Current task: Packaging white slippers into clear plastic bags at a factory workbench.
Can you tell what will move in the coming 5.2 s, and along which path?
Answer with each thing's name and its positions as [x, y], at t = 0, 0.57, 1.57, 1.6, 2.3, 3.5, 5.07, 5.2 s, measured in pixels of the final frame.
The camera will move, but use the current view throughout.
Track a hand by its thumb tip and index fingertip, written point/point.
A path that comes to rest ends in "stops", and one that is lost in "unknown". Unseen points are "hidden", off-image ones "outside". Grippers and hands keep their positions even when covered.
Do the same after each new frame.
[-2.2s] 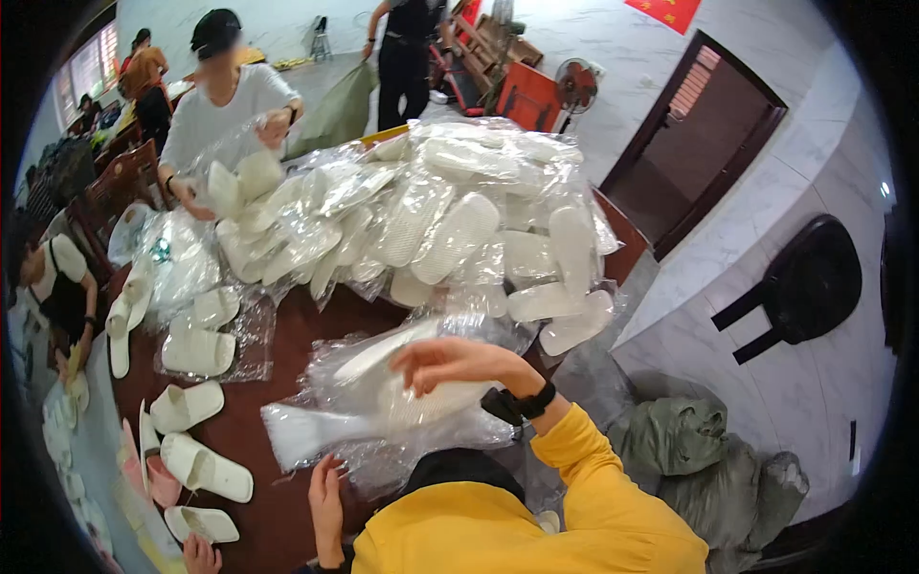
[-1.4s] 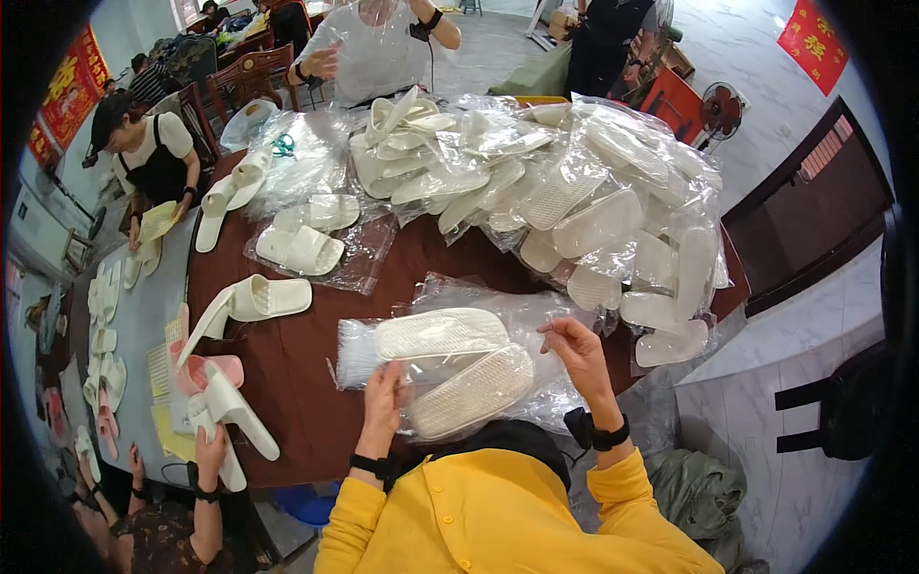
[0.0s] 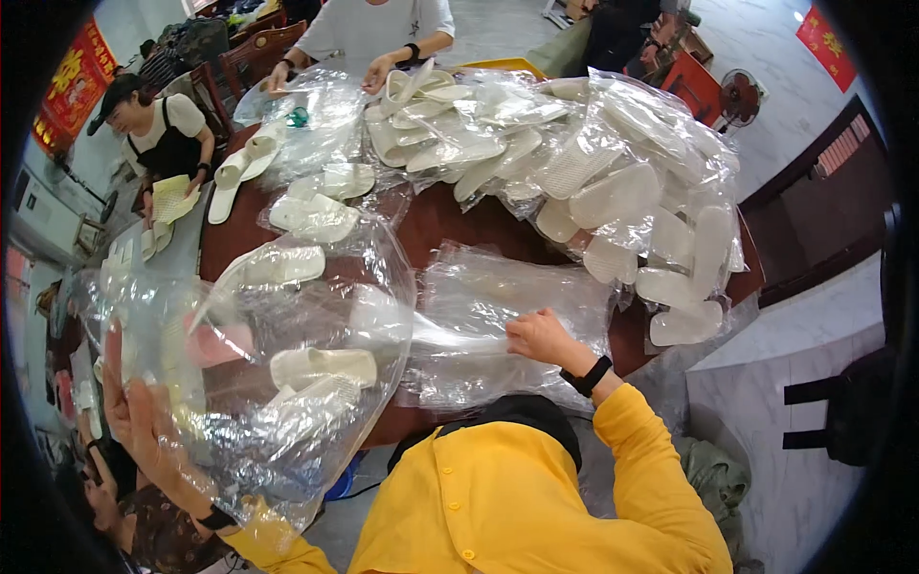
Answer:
folded bundle of clear plastic bags: [457, 337] [529, 250] [538, 266] [534, 259] [521, 291] [502, 278] stops
clear plastic bag: [258, 366] [453, 316] [502, 348] [498, 347] [494, 353] stops
pair of white slippers: [599, 181] [599, 181] [599, 181] [599, 181] [599, 181] [539, 266] [311, 322] [316, 319]
clear plastic bag: [599, 181] [599, 181] [599, 181] [599, 181] [599, 181] [543, 265] [320, 313] [321, 304]
left hand: [124, 382]/[111, 335] [453, 344]/[472, 280] [508, 387]/[513, 346] [510, 388]/[515, 346] [477, 408]/[478, 365] [475, 312]/[489, 282] [297, 369]/[305, 349] [269, 342]/[280, 326]
right hand: [511, 350]/[514, 333] [581, 287]/[587, 282] [593, 313]/[600, 306] [598, 307]/[604, 300] [566, 339]/[564, 326] [538, 338]/[516, 308] [453, 253]/[437, 223] [546, 298]/[539, 274]

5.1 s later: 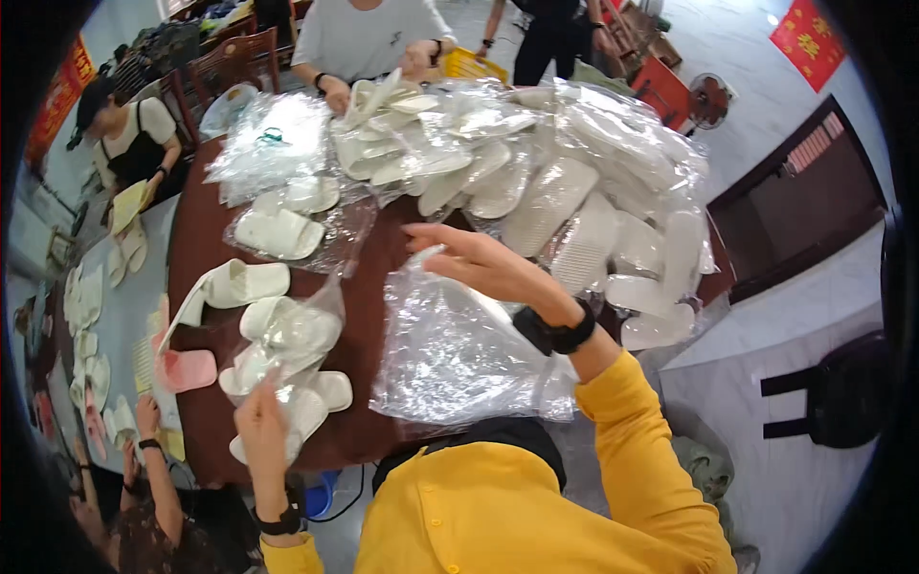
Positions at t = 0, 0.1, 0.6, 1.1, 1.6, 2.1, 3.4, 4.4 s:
folded bundle of clear plastic bags: [459, 301] [459, 301] [497, 301] [492, 309] [518, 276] [477, 287] [491, 321] [491, 321]
pair of white slippers: [283, 340] [288, 336] [307, 323] [295, 332] [295, 332] [295, 332] [288, 287] [419, 337]
clear plastic bag: [292, 333] [292, 324] [342, 295] [458, 360] [473, 360] [468, 368] stops
left hand: [271, 391]/[278, 371] [242, 365]/[252, 348] [262, 331]/[272, 284] [569, 407]/[561, 357] [505, 426]/[512, 378] [534, 398]/[524, 357] [277, 344]/[282, 306] [418, 434]/[430, 394]
right hand: [425, 271]/[408, 241] [519, 311]/[511, 288] [531, 375]/[527, 336] [530, 370]/[524, 339] [569, 315]/[568, 298] [571, 328]/[562, 304] [617, 348]/[613, 340] [643, 302]/[648, 294]

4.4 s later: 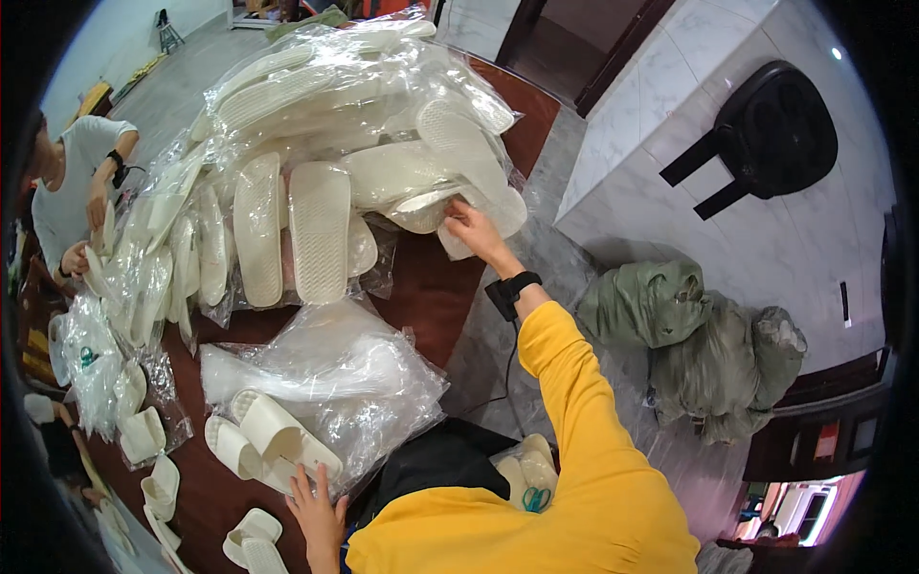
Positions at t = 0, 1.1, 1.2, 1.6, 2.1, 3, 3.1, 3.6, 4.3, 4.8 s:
pair of white slippers: [256, 545] [256, 545] [256, 545] [256, 545] [256, 545] [256, 545] [256, 545] [256, 545] [239, 564] outside
pair of white slippers: [424, 201] [388, 237] [325, 257] [326, 369] [335, 379] [187, 478] [182, 503] [190, 514] [177, 522] [177, 522]
clear plastic bag: [424, 201] [390, 232] [326, 249] [325, 362] [326, 382] [183, 501] [189, 533] [207, 532] [219, 483] [305, 385]
pair of white slippers: [471, 165] [471, 165] [471, 165] [497, 159] [498, 162] [271, 257] stops
clear plastic bag: [471, 165] [471, 165] [471, 165] [504, 136] [502, 136] [253, 274] stops
left hand: [345, 504]/[320, 470] [335, 500]/[314, 466] [321, 494]/[296, 465] [310, 434]/[306, 411] [359, 454]/[350, 411] [218, 568]/[208, 531] outside/[205, 566] outside/[215, 554] [275, 534]/[259, 518] [241, 477]/[218, 461]
right hand: [444, 220]/[448, 203] [397, 259]/[382, 250] [367, 276]/[349, 263] [463, 202]/[538, 177] [476, 173]/[513, 143] [230, 514]/[236, 512] [214, 546]/[200, 518] [167, 530]/[130, 505] [251, 458]/[190, 441] [353, 364]/[329, 323]

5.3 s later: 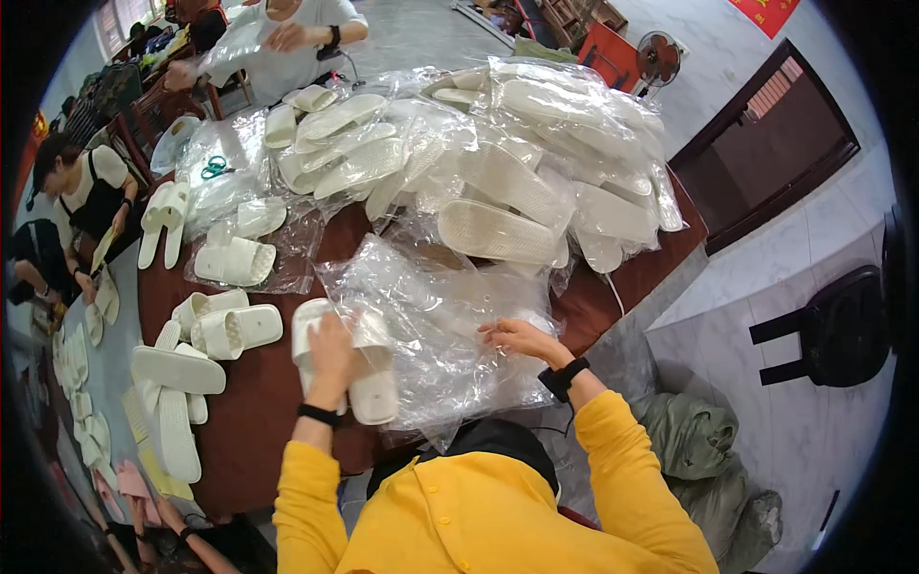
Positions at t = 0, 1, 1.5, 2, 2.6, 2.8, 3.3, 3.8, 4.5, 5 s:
pair of white slippers: [347, 359] [250, 387] stops
pair of white slippers: [510, 212] [510, 212] [505, 210] [495, 219] [474, 198] [360, 171] [141, 310] [163, 315] stops
clear plastic bag: [500, 208] [500, 208] [501, 207] [490, 212] [440, 205] [297, 194] [76, 254] [357, 338] [436, 344] [443, 336]
left hand: [346, 346]/[349, 314] [451, 423]/[489, 404] [495, 416]/[520, 384] [489, 401]/[503, 372] unknown
right hand: [493, 338]/[480, 333] [482, 291]/[483, 294] [558, 221]/[553, 216] [561, 212]/[569, 220] [493, 170]/[499, 160] [348, 135]/[354, 117] unknown

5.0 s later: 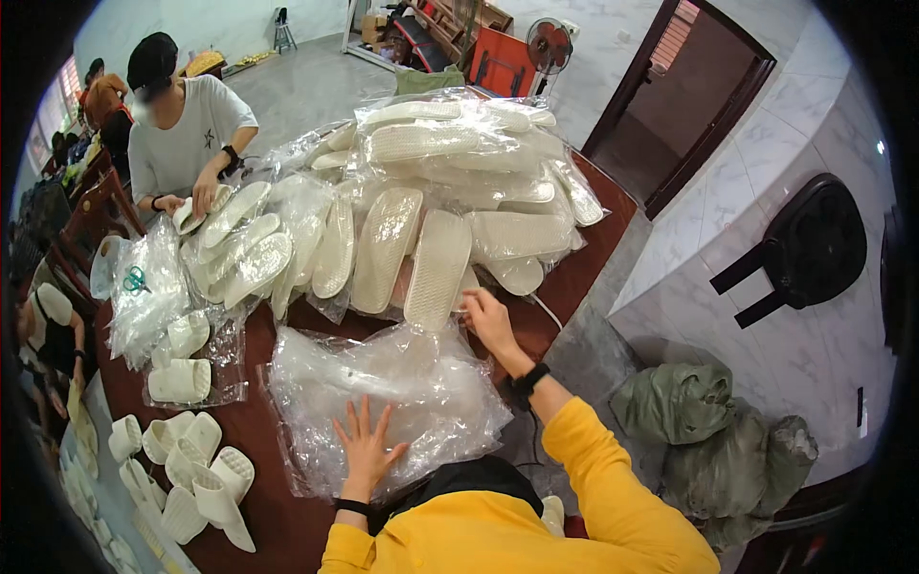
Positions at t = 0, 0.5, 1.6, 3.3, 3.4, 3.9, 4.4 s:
pair of white slippers: [412, 258] [429, 248] [112, 538] [156, 487] [156, 487] hidden hidden
clear plastic bag: [412, 258] [426, 242] [99, 485] [382, 400] [384, 399] [371, 402] [371, 402]
left hand: [406, 448]/[390, 409] [416, 441]/[399, 404] [435, 426]/[416, 390] [413, 443]/[404, 407] [413, 444]/[406, 408] [383, 423]/[382, 400] [375, 420]/[376, 401]
right hand: [462, 303]/[464, 295] [455, 244]/[464, 235] unknown

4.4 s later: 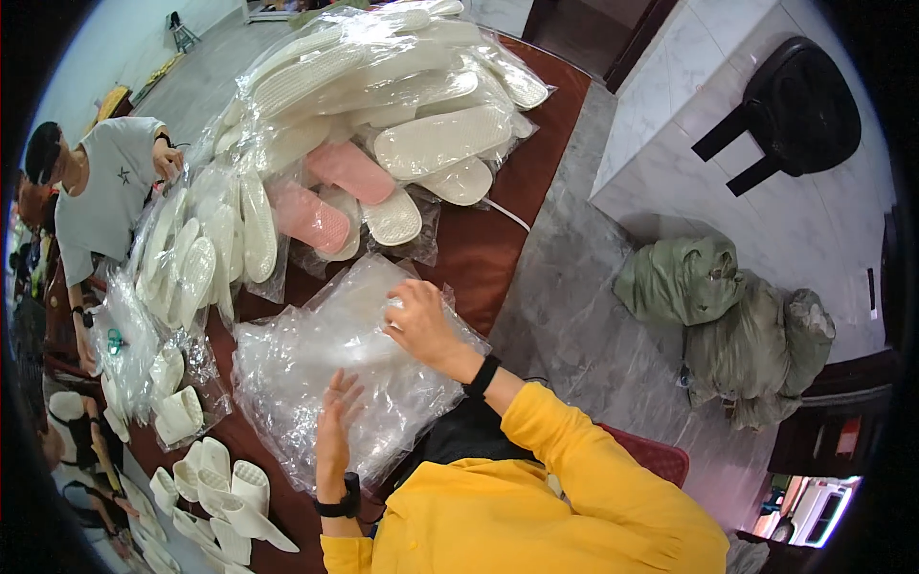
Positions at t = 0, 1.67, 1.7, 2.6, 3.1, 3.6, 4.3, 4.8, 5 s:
folded bundle of clear plastic bags: [345, 344] [324, 320] [330, 313] [348, 318] stops
green-handled scissors: [571, 476] [571, 476] [571, 476] [571, 476] [571, 476] [571, 476] [592, 469] [514, 255] [467, 251]
left hand: [341, 397]/[341, 372] [416, 346]/[413, 341] [423, 341]/[421, 333] [410, 409]/[393, 372] [406, 393]/[391, 358] [438, 401]/[419, 364] [435, 400]/[416, 363] [406, 440]/[362, 406] [414, 446]/[363, 413]
right hand: [386, 320]/[392, 314] [307, 328]/[309, 322] [315, 330]/[316, 324] [655, 295]/[652, 275] [651, 431]/[647, 428] [589, 493]/[602, 494] [609, 468]/[609, 465] [530, 239]/[520, 233] [476, 240]/[458, 223]

